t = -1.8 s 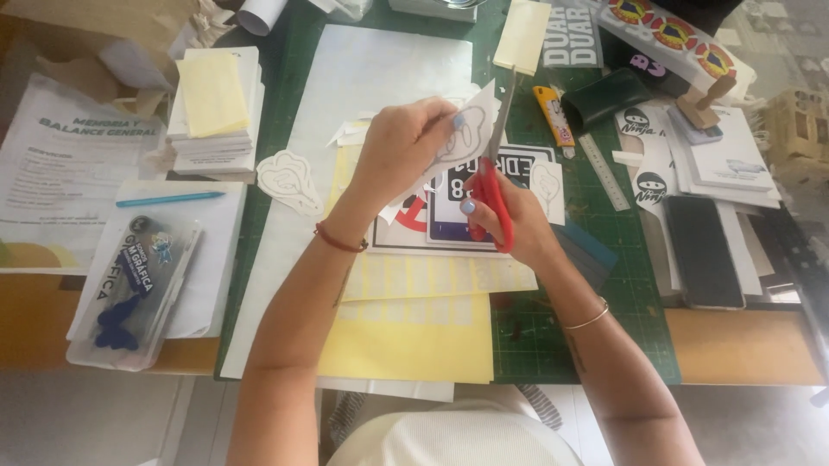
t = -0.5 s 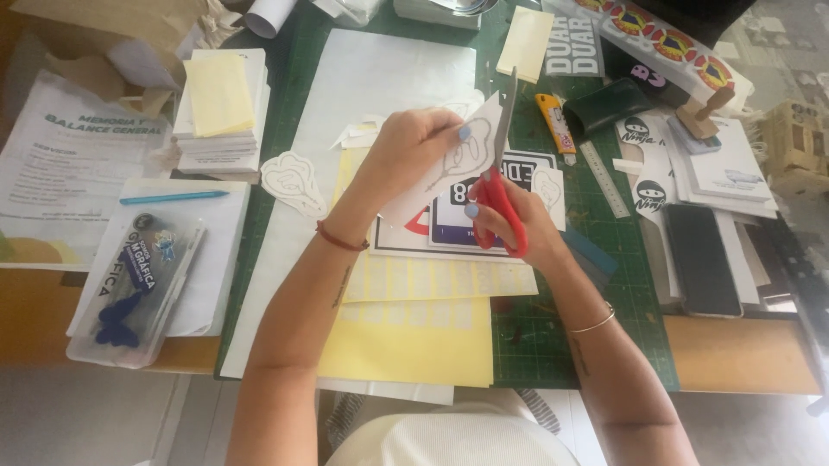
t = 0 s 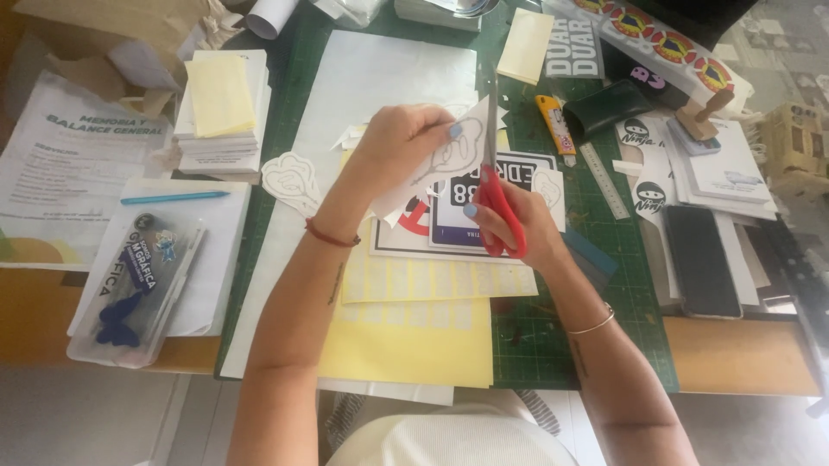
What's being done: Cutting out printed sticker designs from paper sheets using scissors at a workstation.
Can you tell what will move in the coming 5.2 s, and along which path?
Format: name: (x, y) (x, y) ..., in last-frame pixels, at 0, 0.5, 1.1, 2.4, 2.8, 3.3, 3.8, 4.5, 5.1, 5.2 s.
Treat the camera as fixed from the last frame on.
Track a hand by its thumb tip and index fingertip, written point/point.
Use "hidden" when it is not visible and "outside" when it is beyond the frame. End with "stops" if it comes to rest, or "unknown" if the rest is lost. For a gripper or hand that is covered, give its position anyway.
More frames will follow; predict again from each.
red-handled scissors: (491, 173) (516, 159) (502, 163) (489, 172) (483, 173) (478, 182) (480, 181) (477, 179) (493, 181) (494, 181)
paper strip with outline sticker: (453, 150) (478, 128) (469, 122) (436, 103) (433, 99) (457, 144) (459, 143) (455, 151) (472, 160) (473, 160)
left hand: (452, 126)/(461, 134) (384, 97)/(425, 121) (474, 123)/(463, 140) (439, 101)/(395, 135) (426, 94)/(410, 120) (447, 130)/(439, 146) (452, 130)/(445, 145) (454, 128)/(456, 140) (472, 139)/(475, 164) (472, 138)/(476, 162)
right hand: (470, 212)/(473, 213) (498, 185)/(484, 197) (471, 194)/(467, 201) (467, 210)/(472, 217) (464, 213)/(468, 216) (457, 230)/(458, 214) (458, 222)/(461, 216) (459, 226)/(463, 219) (462, 224)/(467, 221) (463, 216)/(469, 221)

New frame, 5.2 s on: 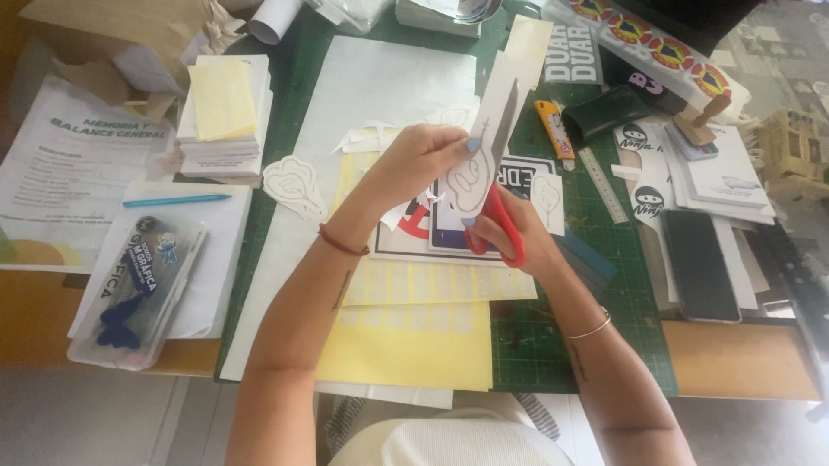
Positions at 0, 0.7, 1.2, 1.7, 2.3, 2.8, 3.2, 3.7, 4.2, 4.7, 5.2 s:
red-handled scissors: (494, 185) (501, 184) (494, 183) (503, 184) (496, 179) (486, 176) (477, 184) (486, 178) (499, 167) (480, 182) (473, 186)
paper strip with outline sticker: (473, 164) (480, 170) (471, 167) (482, 170) (473, 167) (442, 164) (425, 183) (429, 169) (445, 122) (425, 127) (419, 138)
left hand: (471, 142)/(476, 166) (480, 143)/(487, 170) (478, 123)/(482, 129) (480, 127)/(482, 133) (478, 122)/(479, 130) (463, 119)/(466, 123) (453, 150)/(461, 148) (458, 151)/(452, 144) (438, 115)/(431, 118) (413, 114)/(410, 127) (413, 128)/(409, 138)
right hand: (462, 220)/(468, 225) (459, 216)/(467, 224) (454, 220)/(467, 221) (463, 215)/(478, 225) (463, 208)/(477, 223) (467, 220)/(468, 217) (461, 227)/(460, 219) (469, 218)/(469, 218) (475, 202)/(481, 213) (462, 223)/(465, 215) (462, 226)/(465, 216)

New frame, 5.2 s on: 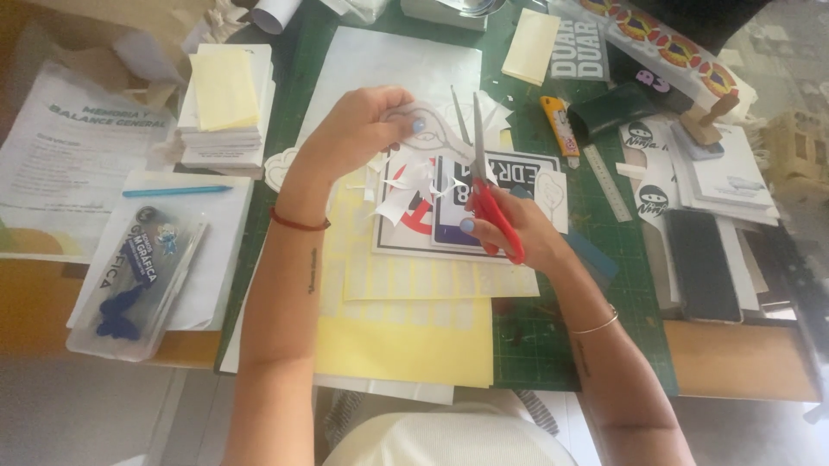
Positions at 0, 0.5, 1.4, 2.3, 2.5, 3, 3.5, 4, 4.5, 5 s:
red-handled scissors: (478, 181) (475, 185) (478, 185) (507, 163) (508, 163) (507, 166) (517, 177) (555, 178) (626, 141) (589, 148)
paper strip with outline sticker: (429, 131) (429, 118) (442, 128) (435, 114) (313, 119) (293, 180) (302, 177) stops
paper sheet with outline sticker: hidden hidden hidden hidden (457, 124) (457, 124) (457, 124) (457, 124) (492, 118) (548, 132)
white paper offcut: (492, 119) (492, 119) (492, 119) (492, 119) (492, 119) (492, 119) (489, 159) (405, 169) (399, 175) (399, 175)
left hand: (419, 121)/(415, 131) (423, 107)/(420, 93) (441, 117)/(437, 103) (421, 104)/(424, 90) (285, 106)/(307, 98) (294, 159)/(299, 156) (498, 146)/(502, 152) (403, 148)/(408, 148) (478, 134)/(474, 134) (526, 153)/(519, 149)
right hand: (466, 222)/(469, 212) (465, 228)/(470, 221) (469, 227)/(469, 219) (487, 198)/(490, 206) (487, 198)/(487, 203) (488, 204)/(486, 207) (516, 220)/(499, 227) (581, 218)/(525, 222) (633, 173)/(588, 162) (549, 150)/(542, 149)

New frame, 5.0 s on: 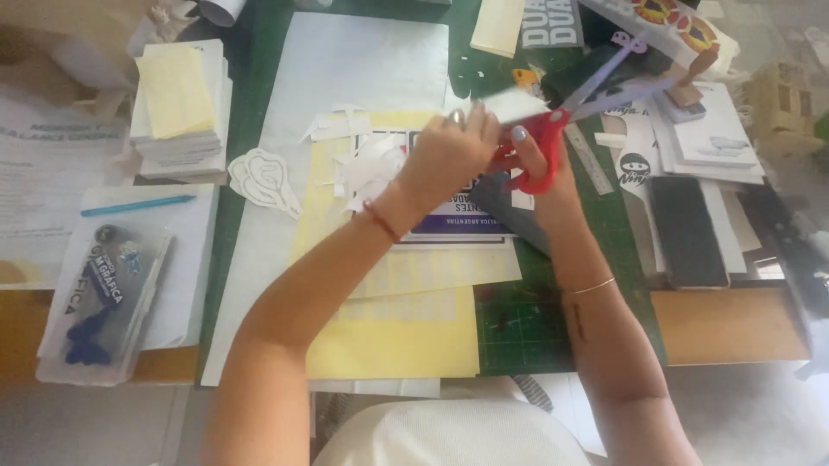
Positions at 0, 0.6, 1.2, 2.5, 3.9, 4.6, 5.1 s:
red-handled scissors: (557, 119) (602, 95) (452, 165) (479, 140) (464, 151) (461, 154) (452, 162)
paper sheet with outline sticker: (508, 107) (482, 137) (396, 32) (438, 58) (436, 92) (425, 96) (417, 130)
left hand: (494, 130)/(486, 126) (453, 148)/(455, 166) (416, 71)/(414, 70) (462, 99)/(454, 87) (428, 89)/(425, 122) (417, 88)/(420, 113) (415, 98)/(416, 124)
right hand: (515, 125)/(510, 124) (546, 127)/(562, 100) (424, 214)/(427, 188) (453, 180)/(453, 177) (445, 198)/(447, 187) (447, 204)/(449, 193) (442, 213)/(441, 200)

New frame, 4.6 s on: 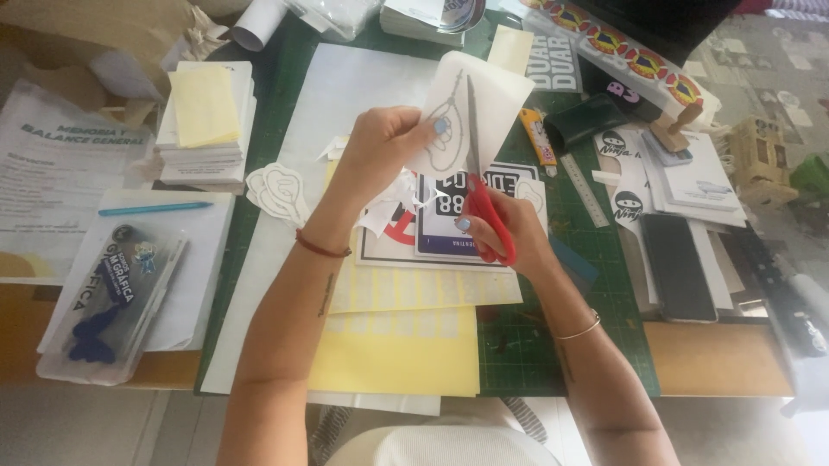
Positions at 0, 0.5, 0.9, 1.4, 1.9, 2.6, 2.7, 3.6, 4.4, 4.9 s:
red-handled scissors: (475, 181) (466, 188) (476, 188) (483, 187) (495, 181) (516, 159) (525, 154) (521, 166) (575, 161) (460, 199)
paper sheet with outline sticker: (456, 126) (443, 155) (451, 165) (459, 173) (478, 178) (445, 184) (440, 195) (447, 201) (472, 139) (417, 87)
left hand: (442, 119)/(441, 141) (438, 128)/(434, 152) (453, 138)/(451, 162) (464, 143)/(467, 164) (472, 151)/(473, 176) (445, 164)/(448, 169) (443, 178)/(443, 177) (448, 192)/(451, 197) (470, 156)/(470, 165) (422, 110)/(409, 140)
right hand: (460, 227)/(462, 217) (455, 235)/(454, 223) (456, 226)/(457, 218) (455, 221)/(463, 223) (459, 220)/(469, 233) (487, 188)/(483, 182) (490, 184)/(489, 170) (487, 193)/(503, 166) (512, 174)/(539, 149) (439, 242)/(443, 215)

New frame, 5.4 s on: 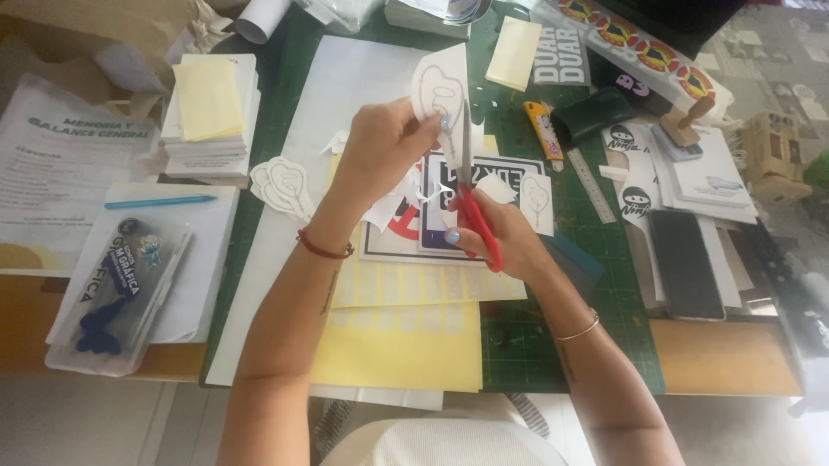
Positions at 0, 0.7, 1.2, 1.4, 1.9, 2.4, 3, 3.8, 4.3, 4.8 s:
red-handled scissors: (466, 189) (467, 186) (471, 183) (482, 183) (490, 180) (494, 180) (479, 177) (483, 174) (477, 177) (484, 176)
paper sheet with outline sticker: (440, 95) (441, 93) (444, 96) (461, 112) (466, 116) (470, 117) (458, 142) (453, 144) (444, 139) (452, 156)
left hand: (437, 116)/(429, 135) (440, 115)/(431, 136) (445, 117)/(441, 145) (463, 130)/(459, 150) (469, 134)/(466, 151) (469, 141)/(471, 154) (455, 157)/(450, 162) (450, 154)/(446, 161) (437, 135)/(435, 152) (446, 148)/(440, 168)
right hand: (445, 240)/(450, 210) (449, 232)/(453, 211) (451, 226)/(455, 209) (458, 218)/(458, 201) (466, 216)/(462, 206) (473, 204)/(471, 205) (457, 213)/(457, 200) (462, 213)/(466, 207) (461, 220)/(462, 211) (461, 216)/(458, 211)

